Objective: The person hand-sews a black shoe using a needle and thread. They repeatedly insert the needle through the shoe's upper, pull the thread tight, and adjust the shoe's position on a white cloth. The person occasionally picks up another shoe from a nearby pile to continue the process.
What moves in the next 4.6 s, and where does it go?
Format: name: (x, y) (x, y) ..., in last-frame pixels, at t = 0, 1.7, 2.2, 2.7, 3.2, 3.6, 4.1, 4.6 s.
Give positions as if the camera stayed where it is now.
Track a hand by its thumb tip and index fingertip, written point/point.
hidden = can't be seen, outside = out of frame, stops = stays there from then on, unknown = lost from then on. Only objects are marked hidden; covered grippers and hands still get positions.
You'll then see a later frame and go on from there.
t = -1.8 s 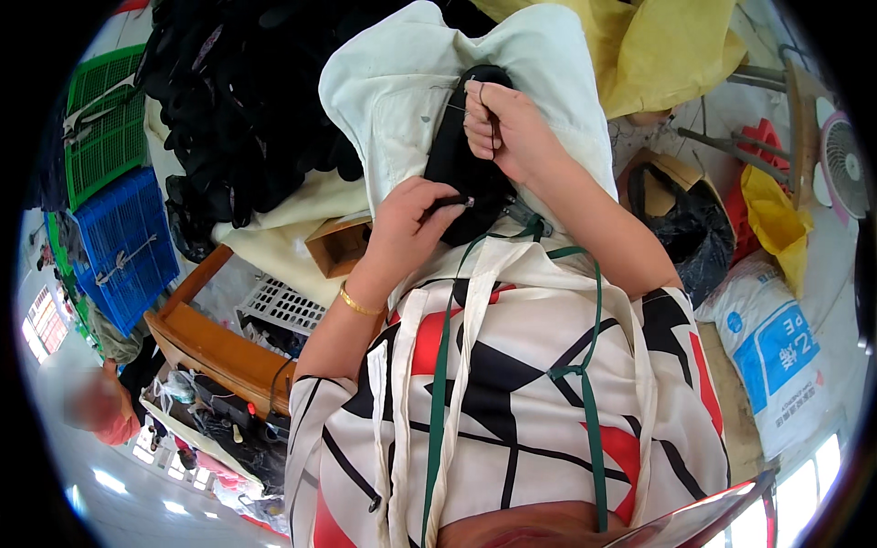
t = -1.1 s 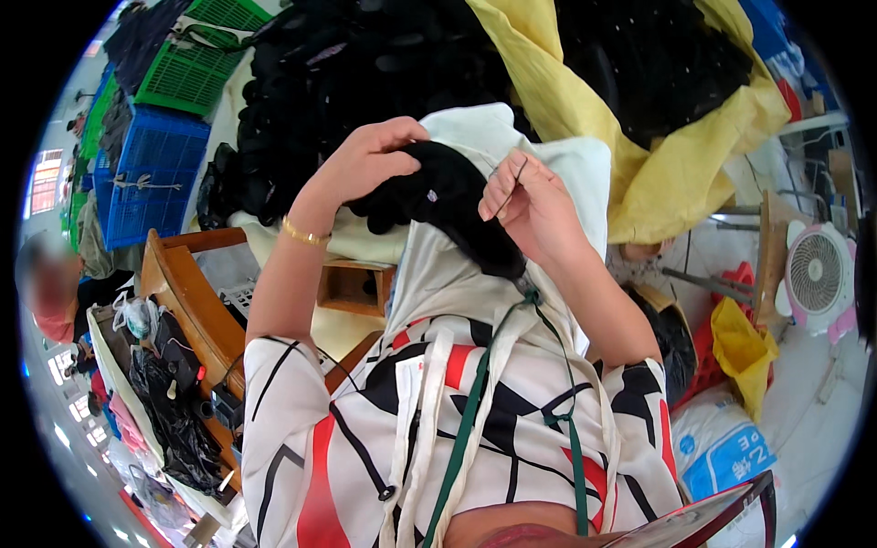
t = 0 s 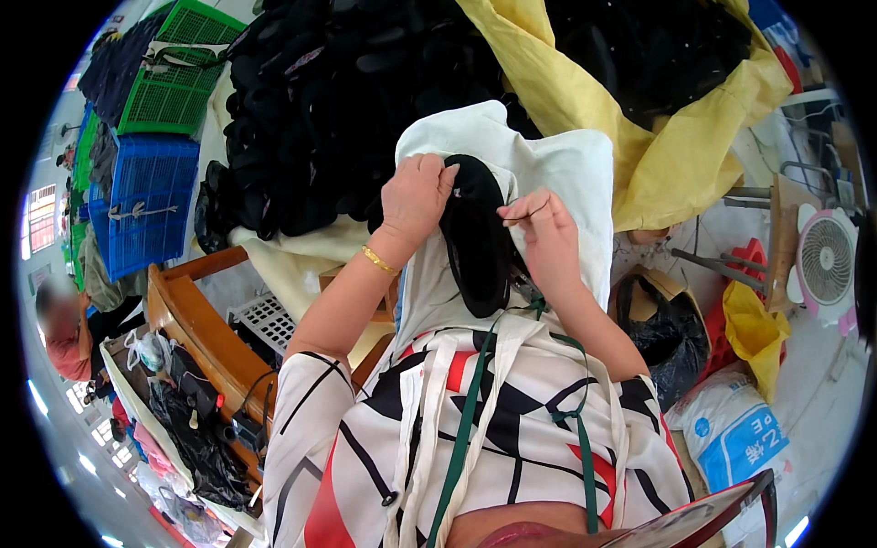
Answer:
needle with black thread: (510, 219) (464, 203) (464, 200) (465, 197) (461, 165) (616, 166) (496, 179) (481, 161)
left hand: (455, 163)/(437, 175) (453, 184)/(447, 196) (452, 184)/(449, 193) (452, 182)/(453, 190) (457, 185)/(456, 193) (457, 184)/(453, 194) (450, 189)/(450, 172) (466, 208)/(457, 177)
right hand: (530, 202)/(524, 216) (468, 208)/(472, 207) (473, 206)/(475, 204) (469, 198)/(476, 190) (469, 155)/(469, 158) (642, 155)/(646, 173) (512, 193)/(506, 181) (495, 138)/(480, 152)

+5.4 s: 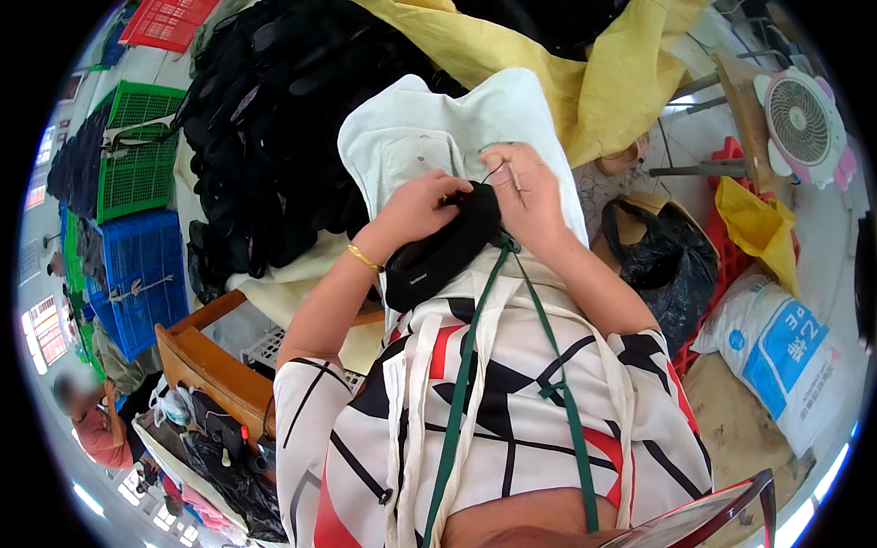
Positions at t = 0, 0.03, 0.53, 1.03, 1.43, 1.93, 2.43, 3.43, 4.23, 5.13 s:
needle with black thread: (492, 169) (497, 167) (554, 211) (467, 191) (459, 193) (634, 228) (668, 223) (560, 224) (479, 168) (658, 164)
left hand: (453, 203)/(465, 186) (454, 203)/(466, 185) (461, 212)/(452, 217) (458, 205)/(451, 205) (459, 201)/(454, 204) (451, 194)/(447, 203) (465, 194)/(444, 191) (463, 186)/(459, 197) (460, 194)/(458, 199) (469, 191)/(461, 190)
right hand: (492, 163)/(489, 165) (502, 159)/(501, 156) (568, 217)/(565, 211) (477, 198)/(478, 196) (463, 195)/(465, 191) (647, 205)/(646, 210) (683, 212)/(680, 215) (560, 232)/(565, 229) (485, 163)/(483, 168) (695, 153)/(689, 152)

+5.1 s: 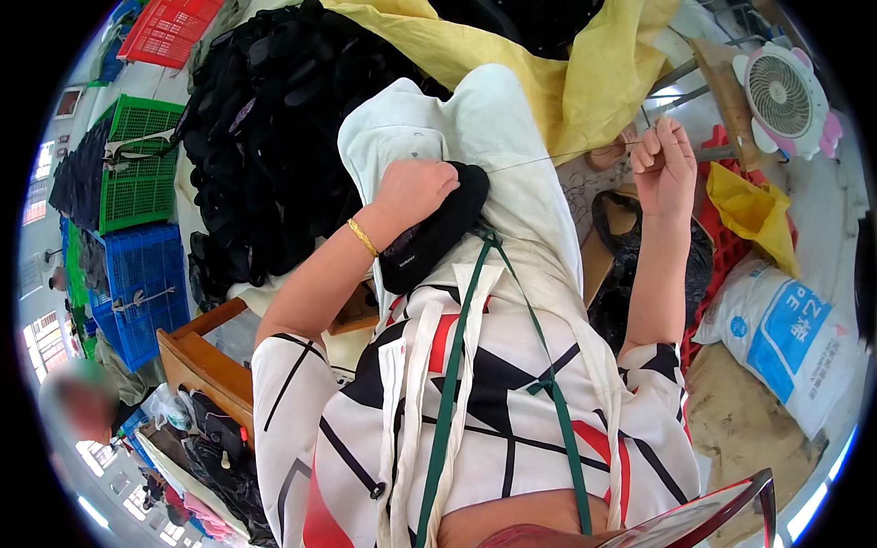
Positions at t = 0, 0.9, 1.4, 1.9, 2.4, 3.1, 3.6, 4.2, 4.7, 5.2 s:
black cloth shoe: (434, 229) (436, 232) (440, 227) (437, 235) (437, 236) (438, 234) (420, 196) (450, 205) (432, 197) (405, 195)
needle with black thread: (633, 141) (475, 175) (522, 150) (522, 150) (522, 150) (522, 150) (578, 152) (527, 149) stops
small metal scissors: hidden hidden (497, 221) (481, 187) (477, 188) (475, 221) stops
left hand: (454, 184)/(447, 184) (451, 178)/(448, 178) (452, 173)/(452, 177) (452, 177)/(452, 181) (454, 176)/(454, 181) (457, 203)/(440, 206) (428, 187)/(416, 184) (431, 196)/(432, 200) (429, 201)/(425, 202) (445, 199)/(422, 207)
right hand: (667, 124)/(661, 124) (484, 194)/(485, 192) (503, 238)/(504, 227) (472, 192)/(490, 189) (468, 196)/(485, 189) (493, 201)/(500, 197) (599, 144)/(596, 142) (477, 183)/(489, 185) (471, 165)/(471, 188) (452, 177)/(459, 169)

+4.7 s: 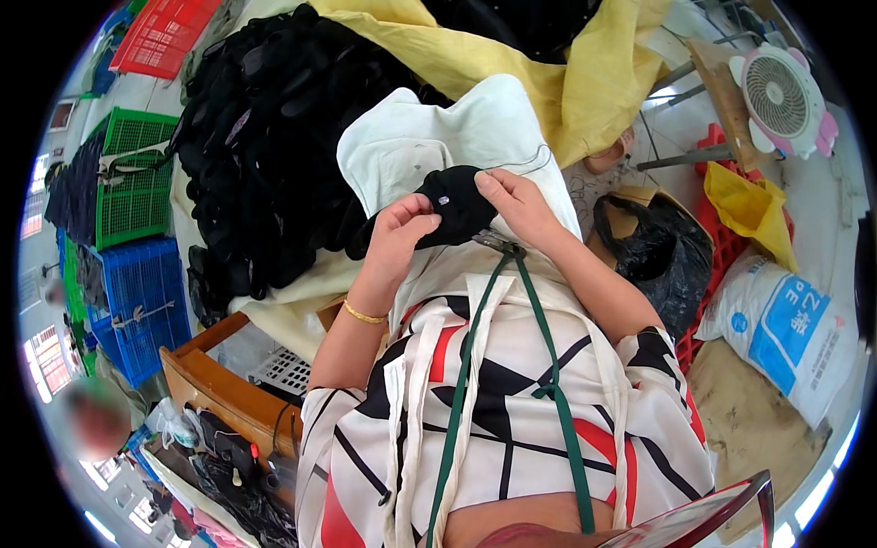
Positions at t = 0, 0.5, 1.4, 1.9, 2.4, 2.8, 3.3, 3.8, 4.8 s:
black cloth shoe: (441, 210) (414, 208) hidden hidden hidden hidden hidden hidden hidden
needle with black thread: (534, 160) (534, 160) hidden hidden hidden hidden (508, 131) (517, 129) (517, 129)
small metal scissors: (495, 242) (495, 242) (495, 242) (495, 242) (495, 242) (495, 242) (495, 242) (495, 242) (492, 169)
small black bow: hidden hidden hidden hidden (465, 205) (467, 205) (433, 171) (434, 169) (411, 154)
left hand: (439, 214)/(435, 215) (453, 211)/(431, 220) (397, 170)/(390, 160) (408, 167)/(408, 163) (410, 161)/(411, 157) (462, 211)/(449, 207) (428, 180)/(426, 180) (432, 181)/(433, 176) (404, 174)/(402, 157)
right hand: (479, 177)/(479, 198) (461, 189)/(468, 181) outside (749, 145)/(748, 158) (764, 159)/(768, 172) (753, 161)/(748, 166) (507, 148)/(504, 142) (451, 175)/(449, 164) (484, 173)/(478, 166)

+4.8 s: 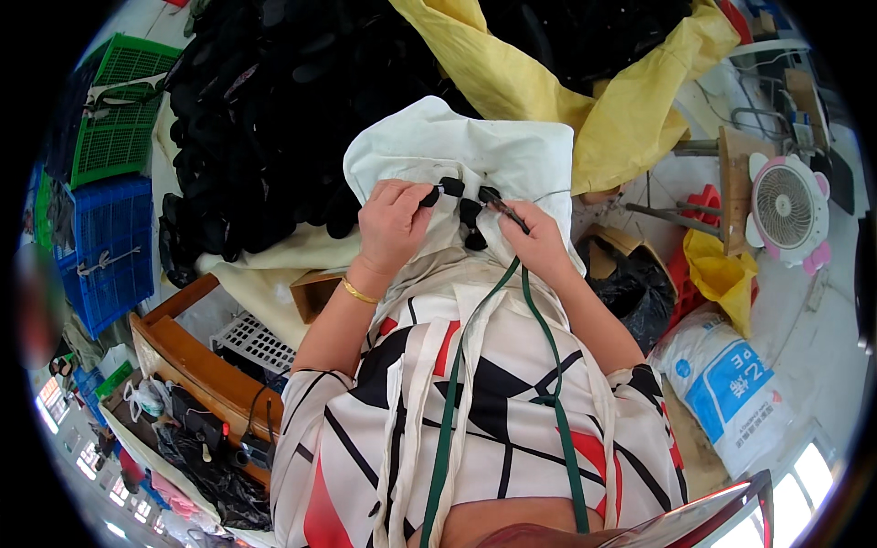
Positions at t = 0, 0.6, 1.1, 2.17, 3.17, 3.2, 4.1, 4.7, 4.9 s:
needle with black thread: (551, 195) (551, 195) (551, 195) (487, 234) (481, 236) (481, 235) (538, 201) (521, 172) hidden
small metal scissors: (507, 212) (490, 205) (475, 242) stops
small black bow: (440, 190) (455, 204) (457, 209) (465, 243) (469, 250) (469, 250) (454, 230) (468, 209) (470, 193)
left hand: (425, 204)/(428, 189) (448, 210)/(450, 197) (455, 219)/(456, 211) (449, 245)/(458, 229) (461, 259)/(467, 246) (461, 259)/(466, 247) (445, 237)/(445, 227) (464, 213)/(469, 210) (432, 192)/(439, 190)
right hand: (501, 219)/(495, 207) (478, 205)/(488, 212) (475, 210)/(477, 202) (493, 245)/(481, 238) (479, 247)/(473, 241) (479, 246)/(472, 239) (551, 177)/(550, 183) (490, 212)/(486, 201) (488, 189)/(485, 189)

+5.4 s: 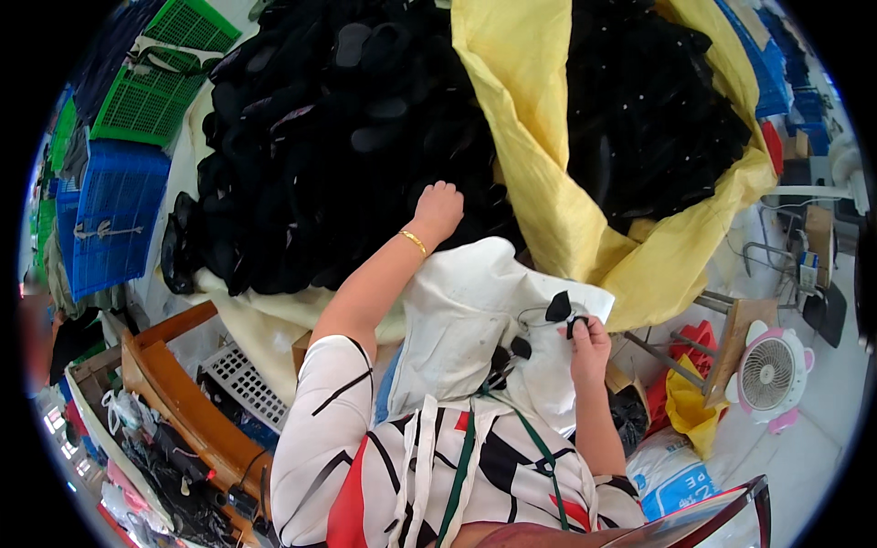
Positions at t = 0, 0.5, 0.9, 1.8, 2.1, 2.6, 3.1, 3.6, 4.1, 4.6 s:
black cloth shoe: (438, 171) (447, 158) (483, 312) (462, 360) (459, 358) (460, 358) (459, 362) (458, 363) (447, 354) (514, 348)
needle with black thread: hidden hidden hidden (497, 365) (483, 357) (481, 358) (481, 357) (478, 352) (517, 351) (551, 365)
small black bow: (567, 315) (574, 312) (496, 355) (464, 379) (465, 377) (464, 377) (467, 382) (468, 384) hidden hidden
left hand: (457, 214)/(452, 205) (469, 189)/(453, 190) (488, 288)/(489, 292) (467, 354)/(462, 352) (462, 350)/(465, 351) (462, 352)/(464, 353) (466, 354)/(467, 358) (470, 357)/(470, 358) (498, 374)/(483, 371) (529, 369)/(529, 345)
right hand: (577, 324)/(573, 322) (579, 321)/(575, 319) (504, 361)/(507, 352) (500, 377)/(498, 369) (495, 368)/(492, 364) (496, 370)/(492, 362) (489, 367)/(488, 360) (486, 362)/(488, 355) (521, 349)/(520, 348) (558, 358)/(553, 360)

